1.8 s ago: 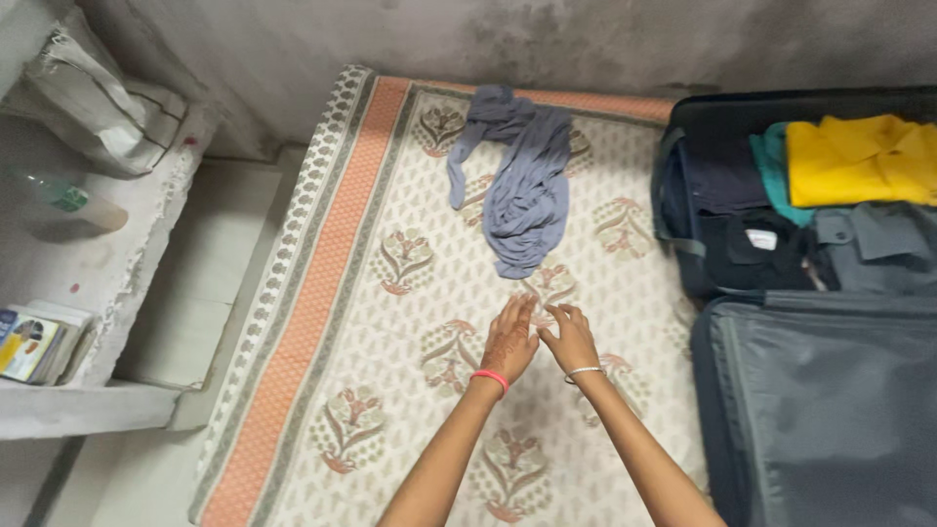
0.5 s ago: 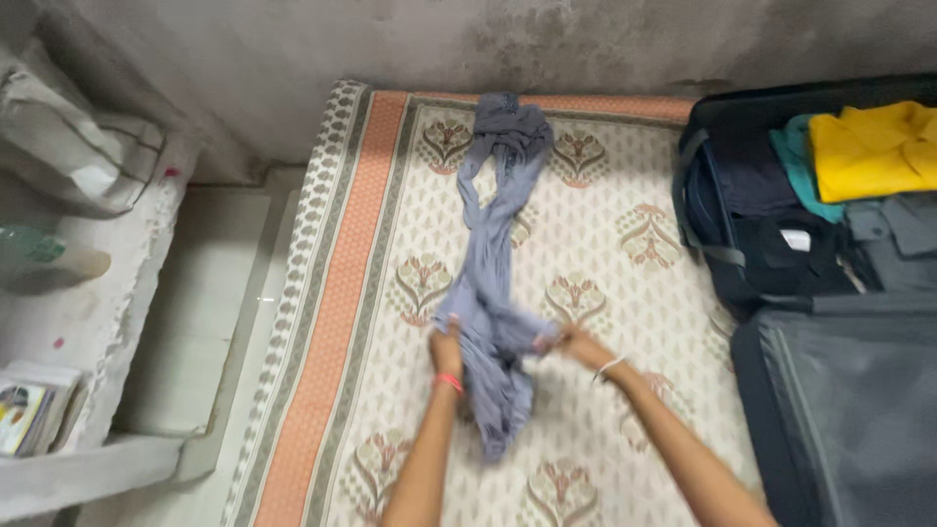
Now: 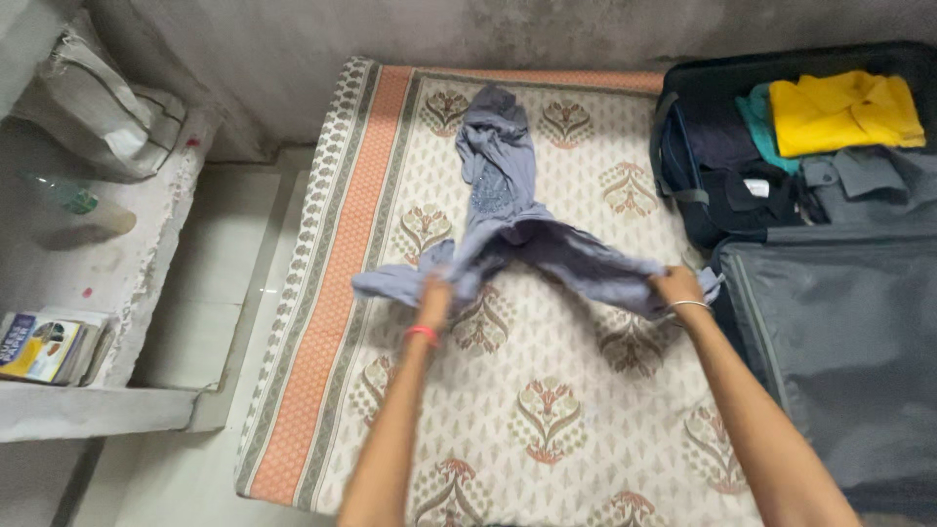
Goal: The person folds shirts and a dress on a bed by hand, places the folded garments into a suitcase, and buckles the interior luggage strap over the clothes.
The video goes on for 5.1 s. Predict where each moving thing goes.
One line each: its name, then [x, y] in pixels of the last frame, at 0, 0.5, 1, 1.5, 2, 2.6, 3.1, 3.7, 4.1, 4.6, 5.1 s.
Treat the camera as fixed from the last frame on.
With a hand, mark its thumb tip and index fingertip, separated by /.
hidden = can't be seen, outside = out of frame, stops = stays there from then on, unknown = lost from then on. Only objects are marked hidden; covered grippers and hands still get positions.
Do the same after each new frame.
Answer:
blue-grey embroidered dress: [509, 227] [552, 266] [542, 259] [595, 227] [578, 269] [578, 242] [489, 245] [470, 320] [474, 303] [460, 299] [441, 315]
left hand: [456, 281]/[453, 273] [601, 363]/[597, 360] [526, 245]/[532, 239] [514, 255]/[518, 241] [522, 284]/[526, 277] [421, 211]/[421, 193] [324, 255]/[333, 253] [404, 317]/[406, 307] [396, 308]/[402, 299] [326, 244]/[330, 237] [265, 298]/[267, 294]
right hand: [649, 273]/[657, 280] [584, 326]/[577, 317] [562, 280]/[578, 263] [656, 223]/[654, 211] [673, 321]/[670, 310] [673, 278]/[663, 259] [633, 217]/[628, 212] [540, 323]/[536, 316] [522, 342]/[514, 328] [510, 323]/[516, 303] [487, 384]/[500, 331]

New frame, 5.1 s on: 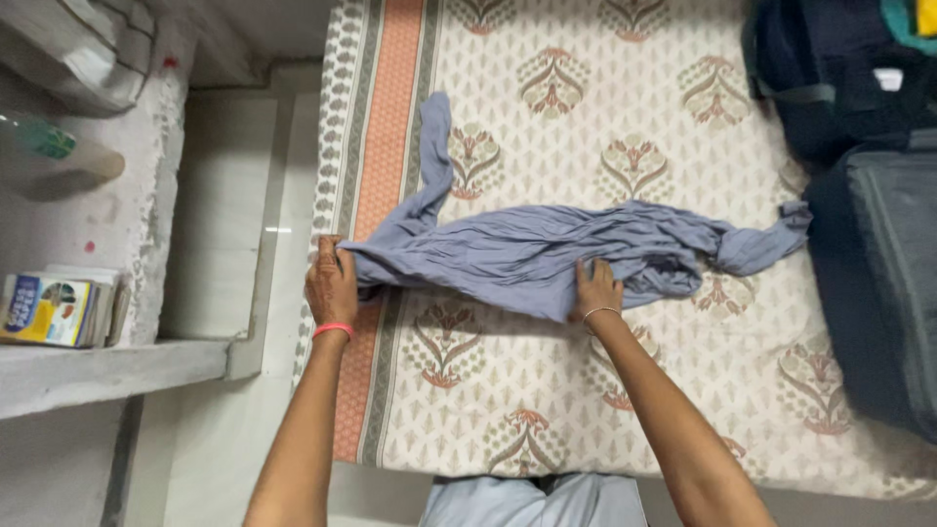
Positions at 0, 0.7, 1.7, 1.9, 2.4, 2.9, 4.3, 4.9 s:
blue-grey embroidered dress: [549, 256] [545, 235] [567, 182] [580, 108] [543, 52] [530, 199] [545, 188] [566, 211]
left hand: [339, 246]/[340, 241] [353, 253]/[354, 249] [363, 145]/[360, 150] [345, 44]/[348, 26] [360, 108]/[363, 71] [383, 278]/[395, 257] [576, 221]/[569, 206] [597, 296]/[604, 278]
right hand: [571, 315]/[582, 258] [533, 265]/[550, 266] [700, 121]/[696, 125] [723, 19]/[724, 23] [728, 76]/[731, 90] [640, 270]/[639, 273] [674, 188]/[652, 176] [774, 264]/[762, 255]

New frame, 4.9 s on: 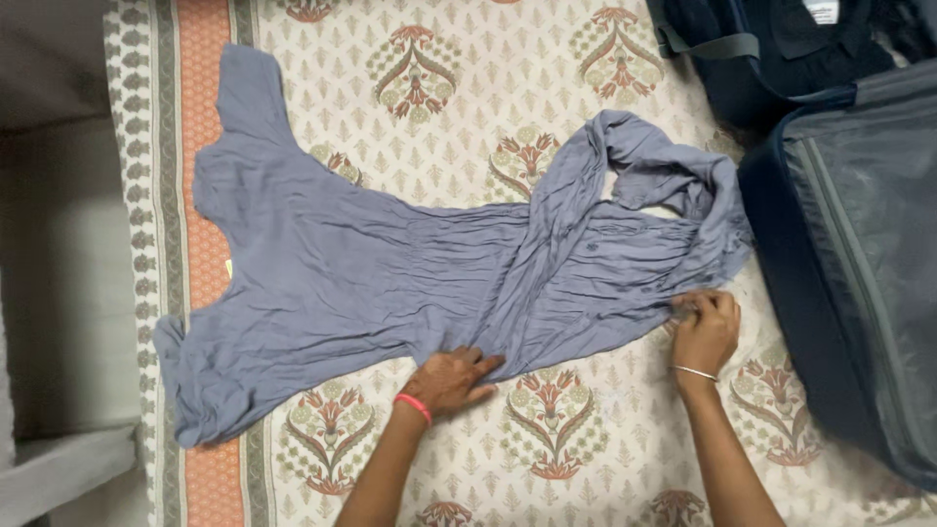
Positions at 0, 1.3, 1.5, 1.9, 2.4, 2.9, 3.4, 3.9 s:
blue-grey embroidered dress: [439, 278] [359, 273] [372, 270] [394, 283] [442, 282] [467, 272] [508, 258] [501, 257]
left hand: [491, 383]/[499, 353] [192, 378]/[172, 372] [178, 382]/[138, 380] [325, 329]/[307, 300] [501, 328]/[497, 306] [623, 243]/[624, 227] [720, 155]/[720, 152] [697, 161]/[707, 113]
right hand: [687, 311]/[673, 301] [218, 156]/[213, 147] [222, 198]/[188, 165] [439, 202]/[438, 189] [604, 176]/[607, 183] [731, 265]/[752, 263] [789, 326]/[823, 296] [776, 326]/[789, 302]

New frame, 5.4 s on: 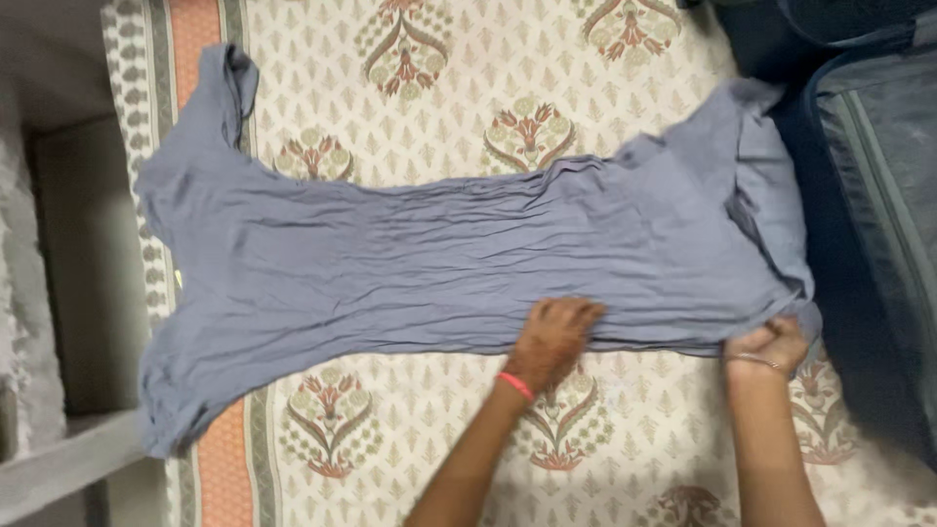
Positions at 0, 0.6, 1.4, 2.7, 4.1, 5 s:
blue-grey embroidered dress: [476, 263] [449, 253] [413, 248] [411, 246] [441, 241] [438, 230]
left hand: [579, 331]/[602, 300] [364, 354]/[379, 334] [217, 319]/[230, 306] [401, 352]/[397, 333] [393, 303]/[382, 273] [480, 326]/[481, 286]
right hand: [770, 308]/[769, 280] [502, 344]/[495, 316] [522, 300]/[526, 292] [384, 141]/[386, 129] [481, 289]/[481, 273] [780, 287]/[783, 263]

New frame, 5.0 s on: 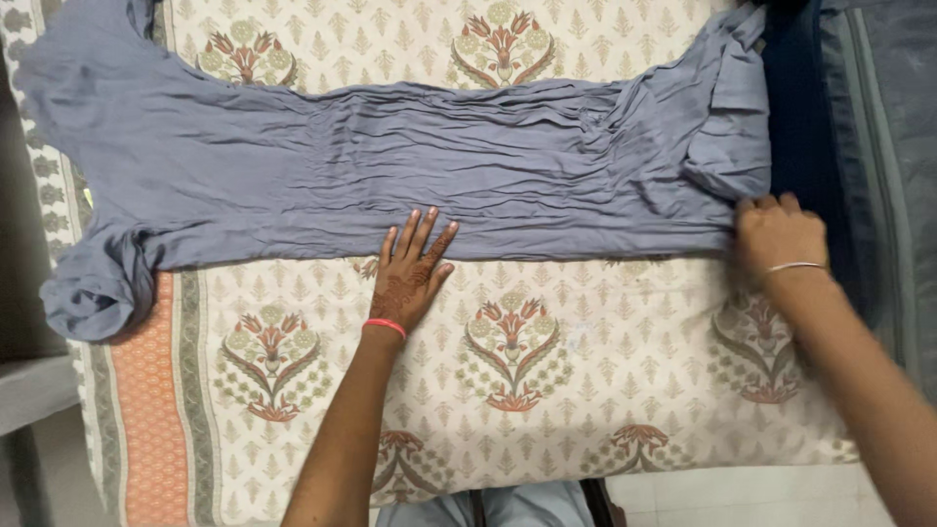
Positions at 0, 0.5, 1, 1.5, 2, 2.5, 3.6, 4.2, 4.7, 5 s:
blue-grey embroidered dress: [410, 164] [411, 165] [399, 157] [400, 200] [375, 198] [315, 201] [238, 202] [246, 167] [288, 208] [249, 192]
left hand: [453, 267]/[455, 224] [424, 209]/[423, 170] [347, 78]/[362, 63] [357, 205]/[370, 173] [291, 224]/[279, 185] [85, 279]/[72, 270] [110, 181]/[78, 127] [50, 254]/[46, 240] [73, 114]/[91, 107] [72, 103]/[130, 105]
right hand: [748, 235]/[753, 212] [700, 195]/[697, 153] [737, 66]/[735, 52] [717, 204]/[729, 172] [619, 200]/[648, 181] [188, 310]/[185, 245] [140, 190]/[161, 171] [297, 214]/[292, 179] outside [59, 27]/outside

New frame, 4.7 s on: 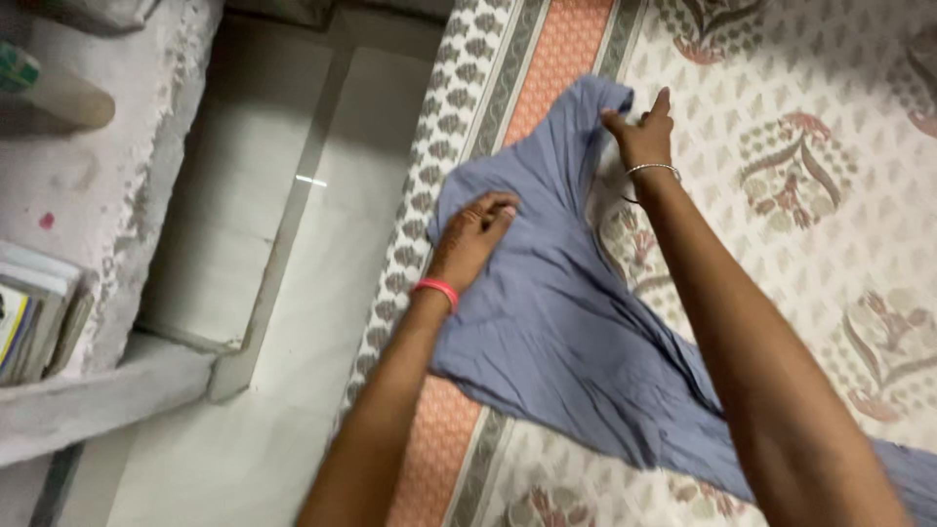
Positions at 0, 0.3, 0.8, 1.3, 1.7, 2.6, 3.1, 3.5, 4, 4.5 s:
blue-grey embroidered dress: [644, 381] [652, 372] [677, 346] [666, 343] [663, 342] [735, 411] [855, 450] [879, 456] [856, 437] [851, 450]
left hand: [506, 213]/[511, 205] [484, 187]/[505, 194] [450, 185]/[436, 194] [416, 236]/[386, 220] [509, 235]/[491, 240] [688, 342]/[662, 338] outside [747, 355]/[754, 323] [726, 326]/[701, 318] [714, 329]/[691, 318]
right hand: [605, 115]/[653, 93] [565, 153]/[596, 125] [602, 344]/[567, 301] [514, 288]/[551, 243] [512, 239]/[509, 203] [690, 331]/[666, 297] outside outside outside [787, 489]/[750, 481]

